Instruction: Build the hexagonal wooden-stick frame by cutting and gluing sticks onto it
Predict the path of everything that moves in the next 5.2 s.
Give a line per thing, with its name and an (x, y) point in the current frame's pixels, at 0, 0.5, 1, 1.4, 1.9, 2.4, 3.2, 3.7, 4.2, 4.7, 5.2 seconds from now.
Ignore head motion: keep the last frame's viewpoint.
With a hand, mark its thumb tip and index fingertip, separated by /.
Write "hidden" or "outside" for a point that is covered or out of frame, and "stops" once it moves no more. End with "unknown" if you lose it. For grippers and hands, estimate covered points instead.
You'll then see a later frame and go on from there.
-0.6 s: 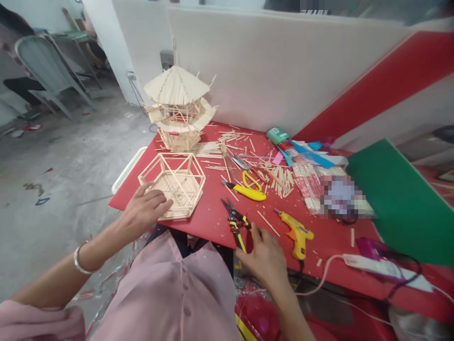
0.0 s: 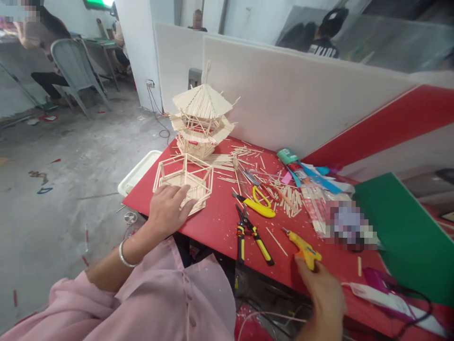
yellow hot glue gun: (305, 250) (274, 232) (233, 208) (233, 208) (233, 209) (232, 199) (281, 212) (292, 234) (297, 240) stops
short wooden stick: hidden hidden hidden hidden hidden (189, 182) (176, 180) (175, 168) (218, 225) (238, 223) (244, 218)
left hand: (192, 201)/(191, 191) (175, 200)/(179, 198) (189, 186)/(196, 195) (190, 185)/(193, 197) (194, 186)/(192, 198) (189, 184)/(192, 188) (183, 182)/(186, 182) (183, 174)/(185, 174) (229, 228)/(237, 231) (243, 228)/(240, 226) (253, 221)/(247, 219)

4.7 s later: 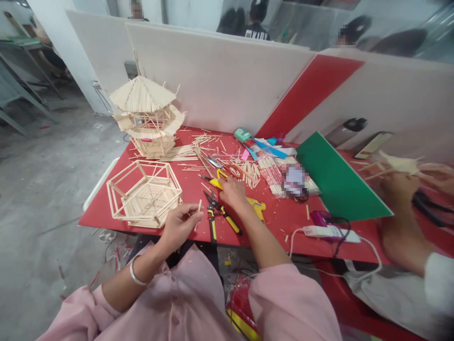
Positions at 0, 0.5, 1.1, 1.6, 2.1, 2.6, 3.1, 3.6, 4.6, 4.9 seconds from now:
yellow utility knife: (215, 183) (223, 188) (226, 210) (223, 217) (222, 216) (229, 221) (228, 211) (219, 223) stops
short wooden stick: (199, 209) (203, 203) (203, 209) (203, 216) (202, 214) (204, 212) (204, 223) (198, 241) (196, 214) (197, 219)
left hand: (203, 213)/(202, 211) (210, 204)/(208, 202) (210, 207)/(209, 211) (210, 211)/(210, 216) (205, 209)/(204, 208) (206, 208)/(204, 207) (207, 226)/(210, 221) (210, 225)/(206, 233) (200, 213)/(197, 222) (199, 217)/(199, 226)
right hand: (224, 188)/(220, 181) (221, 191)/(220, 185) (223, 216)/(223, 206) (219, 223)/(223, 210) (220, 222)/(221, 210) (215, 224)/(217, 219) (215, 217)/(216, 214) (209, 227)/(210, 226) (215, 227)/(215, 218) (214, 229)/(215, 221)

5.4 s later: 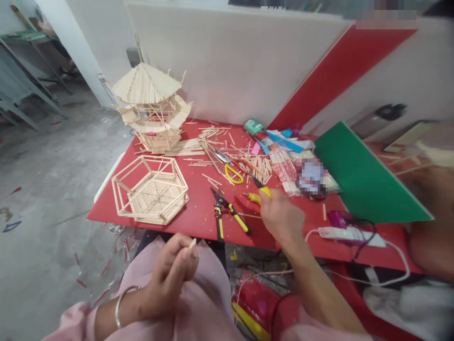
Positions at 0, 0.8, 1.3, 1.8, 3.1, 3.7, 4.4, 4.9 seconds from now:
yellow utility knife: (264, 190) (215, 236) (258, 191) (214, 183) (218, 186) stops
short wooden stick: (192, 244) (188, 229) (178, 240) (116, 208) (158, 196) (155, 191) (158, 194) (157, 195)
left hand: (192, 230)/(191, 245) (188, 229)/(190, 241) (175, 241)/(180, 253) (118, 197)/(122, 205) (133, 183)/(132, 185) (153, 186)/(154, 175) stops
right hand: (247, 202)/(251, 204) (215, 242)/(217, 235) (246, 192)/(256, 197) (214, 185)/(220, 183) (158, 203)/(157, 201) (157, 195)/(161, 207) (164, 213)/(161, 201) (159, 213)/(157, 207)

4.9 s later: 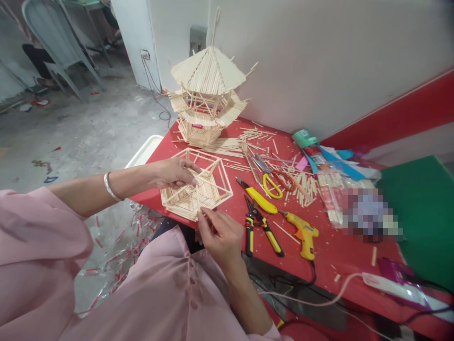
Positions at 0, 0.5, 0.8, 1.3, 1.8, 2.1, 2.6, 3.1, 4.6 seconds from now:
yellow-handled scissors: (267, 180) (267, 180) (267, 180) (267, 180) (267, 180) (267, 180) (267, 180) (267, 180) (279, 263)
short wooden stick: (201, 196) (201, 196) (202, 196) (218, 195) (247, 214) (258, 228) (251, 220) (252, 218) (251, 231)
left hand: (200, 186)/(200, 173) (200, 185)/(200, 173) (204, 178)/(200, 174) (204, 169)/(196, 175) (253, 224)/(245, 226) (267, 238)/(259, 230) (259, 226)/(253, 220) (261, 222)/(251, 219) (255, 235)/(255, 243)
right hand: (202, 216)/(200, 209) (203, 215)/(201, 209) (205, 214)/(203, 208) (220, 218)/(222, 209) (249, 233)/(242, 228) (283, 212)/(276, 206) (259, 199)/(260, 196) (257, 187)/(260, 186) (262, 257)/(264, 229)

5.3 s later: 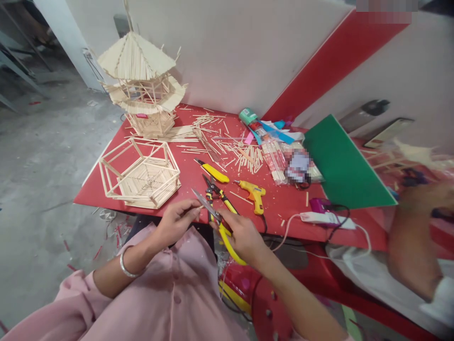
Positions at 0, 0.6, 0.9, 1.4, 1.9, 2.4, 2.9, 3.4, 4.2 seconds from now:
yellow utility knife: (214, 172) (214, 172) (214, 172) (214, 172) (214, 172) (206, 167) (213, 196) (213, 208) (230, 187)
yellow-handled scissors: (221, 226) (220, 225) (220, 224) (223, 223) (224, 168) (221, 159) stops
short wooden stick: (199, 208) (195, 206) (196, 205) (199, 201) (203, 200) (196, 196) (192, 193) (190, 201) (183, 206)
left hand: (202, 208)/(201, 215) (201, 208)/(201, 214) (202, 209)/(199, 217) (203, 202)/(201, 205) (206, 203)/(206, 201) (198, 196)/(199, 198) (195, 193)/(196, 195) (196, 200)/(197, 204) (184, 208)/(187, 211)
right hand: (215, 225)/(213, 212) (217, 226)/(213, 209) (218, 226)/(213, 210) (223, 222)/(219, 203) (225, 170)/(228, 161) (208, 171)/(211, 168) (216, 203)/(215, 188) (214, 217)/(214, 200) (235, 198)/(235, 181)

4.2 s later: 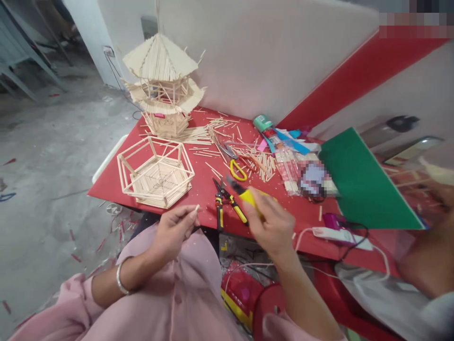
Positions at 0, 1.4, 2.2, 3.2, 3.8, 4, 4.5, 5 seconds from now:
yellow utility knife: (246, 195) (222, 174) stops
short wooden stick: (196, 209) (155, 176) (155, 178) (156, 175) (156, 176) (156, 177) (157, 176) hidden
left hand: (197, 212)/(199, 215) (148, 168)/(134, 158) (154, 173)/(144, 161) (157, 170)/(147, 161) stops
right hand: (249, 206)/(250, 189) (159, 184)/(167, 198) (158, 184)/(173, 199) (159, 184)/(169, 199) (158, 184)/(167, 199) (158, 184)/(167, 200) (158, 184)/(166, 199) (206, 188)/(203, 185)

